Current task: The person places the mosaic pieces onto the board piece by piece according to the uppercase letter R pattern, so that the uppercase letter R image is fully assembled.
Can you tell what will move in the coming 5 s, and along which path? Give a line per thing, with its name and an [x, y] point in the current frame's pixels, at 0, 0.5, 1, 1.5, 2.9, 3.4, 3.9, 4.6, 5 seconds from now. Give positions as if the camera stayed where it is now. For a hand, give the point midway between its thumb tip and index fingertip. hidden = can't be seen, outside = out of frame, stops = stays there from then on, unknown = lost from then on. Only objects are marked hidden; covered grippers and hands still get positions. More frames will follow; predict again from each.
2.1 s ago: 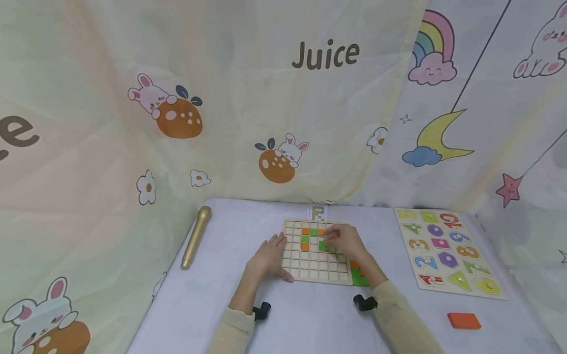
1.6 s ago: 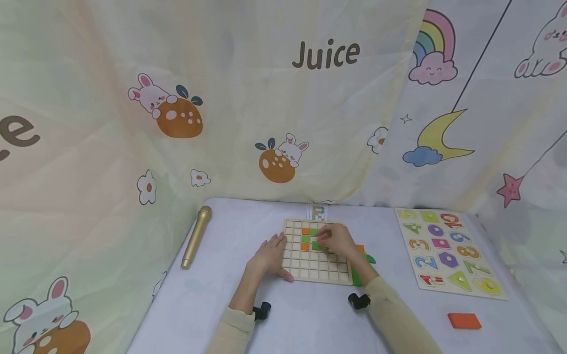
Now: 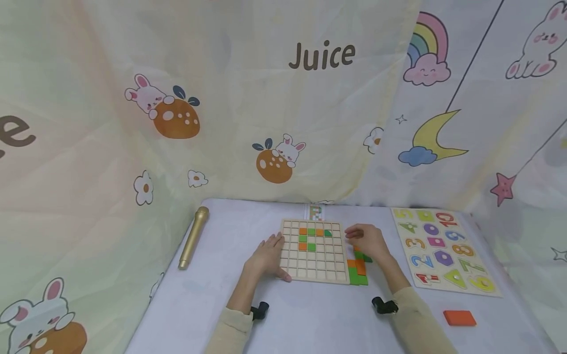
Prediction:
orange square tile: [356, 250] [357, 248] [359, 247] [352, 244] [321, 246] stops
right hand: [350, 237] [360, 249] [362, 247] [356, 241] [325, 241] [323, 243] [339, 236] [360, 248] [368, 257]

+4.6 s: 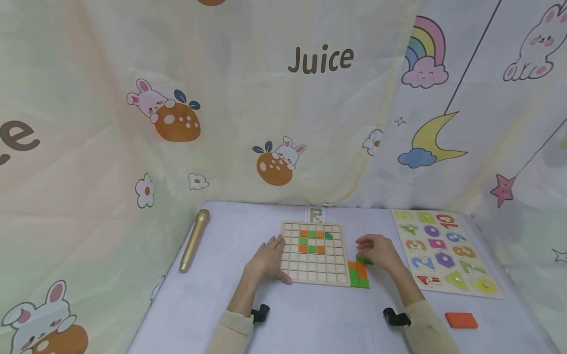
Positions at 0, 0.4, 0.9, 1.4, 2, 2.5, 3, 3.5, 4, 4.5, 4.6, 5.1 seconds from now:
dark green quarter-circle tile: [369, 262] [367, 259] [367, 258] [364, 252] [347, 251] [334, 251] [329, 250] stops
right hand: [360, 250] [368, 259] [369, 260] [366, 250] [350, 243] [339, 244] [334, 246] [333, 246] [333, 246] [331, 244] [331, 244] [345, 242]

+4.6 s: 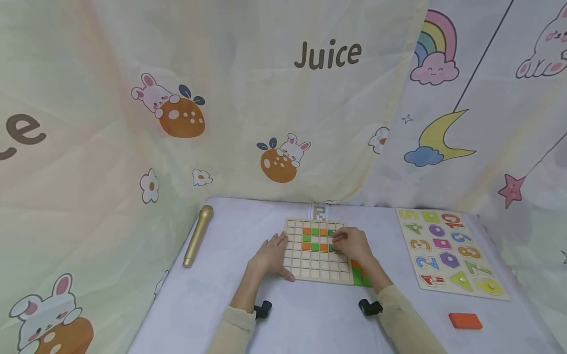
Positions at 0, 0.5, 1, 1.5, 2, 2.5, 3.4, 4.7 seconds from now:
light green square tile: [363, 258] [363, 258] [363, 258] [362, 257] [362, 257] [352, 246] [332, 239] [332, 240]
right hand: [335, 242] [349, 241] [363, 251] [366, 255] [365, 256] [355, 240] [335, 234] [347, 235]

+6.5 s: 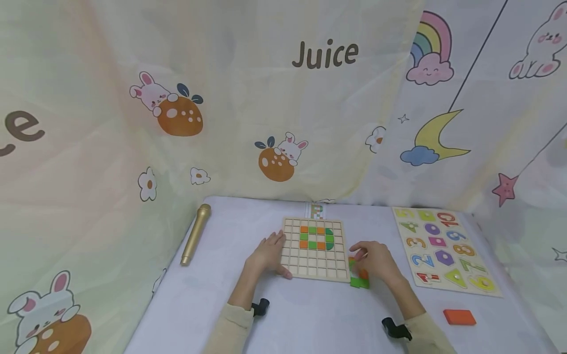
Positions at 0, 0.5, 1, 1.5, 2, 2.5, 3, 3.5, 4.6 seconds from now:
light green square tile: [353, 264] [338, 254] [327, 252] [319, 251] [307, 250] [303, 252] stops
right hand: [355, 260] [340, 247] [329, 245] [322, 245] [311, 246] [305, 248] [313, 244] [334, 242] [354, 257]

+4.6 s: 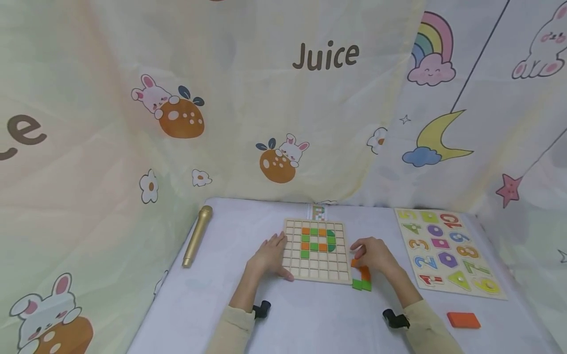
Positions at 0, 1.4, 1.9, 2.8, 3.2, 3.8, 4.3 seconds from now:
orange square tile: [355, 263] [324, 248] [315, 253] stops
right hand: [356, 259] [328, 242] [316, 249] [327, 246] [342, 244] [359, 262] [364, 268]

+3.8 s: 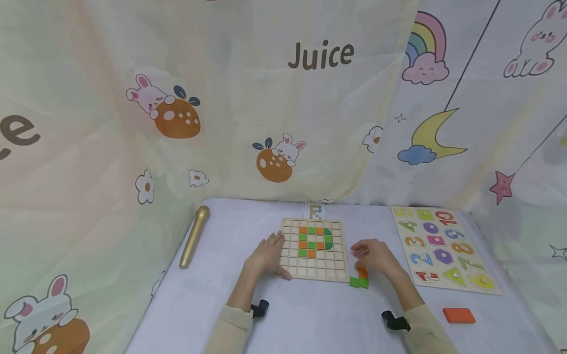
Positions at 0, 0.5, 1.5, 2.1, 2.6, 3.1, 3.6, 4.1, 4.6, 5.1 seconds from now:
orange square tile: [361, 266] [362, 264] [344, 254] [322, 251] [309, 256] [302, 261] stops
right hand: [356, 260] [360, 266] [346, 250] [324, 248] [310, 252] [304, 256] [310, 254] [334, 251] [351, 265] [354, 279]

